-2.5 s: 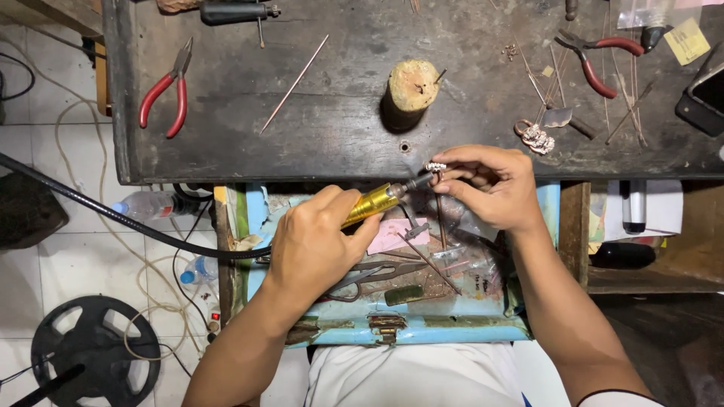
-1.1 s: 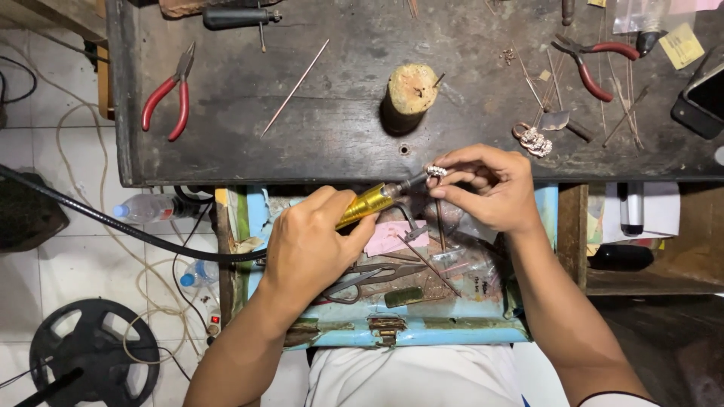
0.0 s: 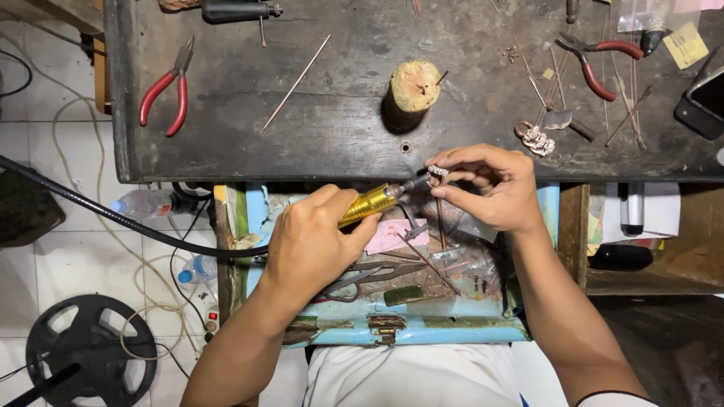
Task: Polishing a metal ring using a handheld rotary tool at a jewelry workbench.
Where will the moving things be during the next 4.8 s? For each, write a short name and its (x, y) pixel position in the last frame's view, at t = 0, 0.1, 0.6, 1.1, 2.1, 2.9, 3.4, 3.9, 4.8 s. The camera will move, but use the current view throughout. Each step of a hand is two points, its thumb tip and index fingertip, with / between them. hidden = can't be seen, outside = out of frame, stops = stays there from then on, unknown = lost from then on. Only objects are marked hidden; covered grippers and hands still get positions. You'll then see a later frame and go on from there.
gold handheld rotary tool: (370, 202) (366, 200) (367, 202) (363, 201) (363, 199) (353, 183) (364, 189) (378, 198) (381, 201)
left hand: (374, 214)/(358, 206) (371, 213)/(354, 208) (372, 216)/(356, 208) (368, 213)/(352, 205) (367, 211)/(351, 204) (359, 195)/(343, 189) (374, 201)/(357, 185) (389, 211)/(371, 195) (391, 214)/(369, 201)
right hand: (434, 191)/(444, 164) (437, 191)/(443, 164) (435, 189)/(442, 162) (432, 189)/(439, 166) (429, 190)/(437, 169) (434, 190)/(447, 166) (444, 181)/(453, 166) (437, 181)/(444, 157) (445, 179)/(449, 164)

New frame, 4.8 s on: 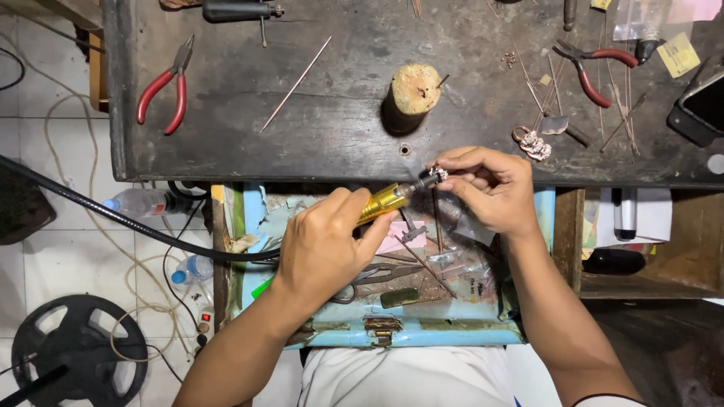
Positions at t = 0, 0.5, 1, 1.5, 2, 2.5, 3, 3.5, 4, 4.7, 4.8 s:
gold handheld rotary tool: (381, 202) (379, 202) (365, 193) (381, 200) (383, 201) (383, 199) (376, 198) (383, 203) (381, 200) (366, 196) (369, 198)
left hand: (392, 215)/(370, 202) (389, 215)/(366, 202) (378, 202)/(354, 195) (394, 213)/(370, 200) (395, 214)/(372, 201) (393, 213)/(369, 202) (386, 211)/(363, 200) (393, 216)/(370, 205) (392, 214)/(367, 203) (379, 206)/(354, 199) (381, 209)/(357, 201)
right hand: (445, 182)/(449, 166) (443, 180)/(446, 164) (448, 162)/(446, 146) (440, 178)/(455, 160) (441, 178)/(457, 164) (440, 179)/(457, 165) (443, 179)/(460, 166) (439, 180)/(457, 166) (445, 178)/(461, 165) (428, 188)/(443, 171) (428, 187)/(439, 169)

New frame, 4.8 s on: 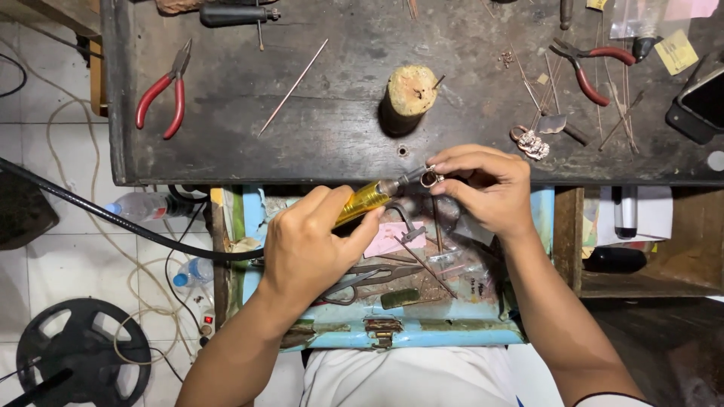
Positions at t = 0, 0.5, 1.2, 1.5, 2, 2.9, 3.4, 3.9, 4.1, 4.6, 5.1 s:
gold handheld rotary tool: (365, 200) (373, 202) (371, 202) (374, 205) (357, 187) (381, 192) (381, 194) (379, 193) stops
ornate metal ring: (430, 177) (430, 180) (430, 179) (430, 179) (434, 161) (444, 162) (442, 166) stops
left hand: (378, 210)/(353, 203) (384, 213)/(361, 205) (383, 214)/(358, 205) (384, 217)/(360, 208) (372, 197)/(350, 190) (396, 204)/(369, 198) (397, 205)/(369, 201) (393, 203)/(366, 201) (393, 204)/(366, 202) (391, 206)/(364, 201) (387, 205)/(361, 203)
right hand: (424, 188)/(436, 170) (428, 189)/(441, 168) (427, 186)/(439, 171) (428, 184)/(439, 167) (440, 165)/(441, 147) (438, 170)/(449, 144) (435, 174)/(447, 152) stops

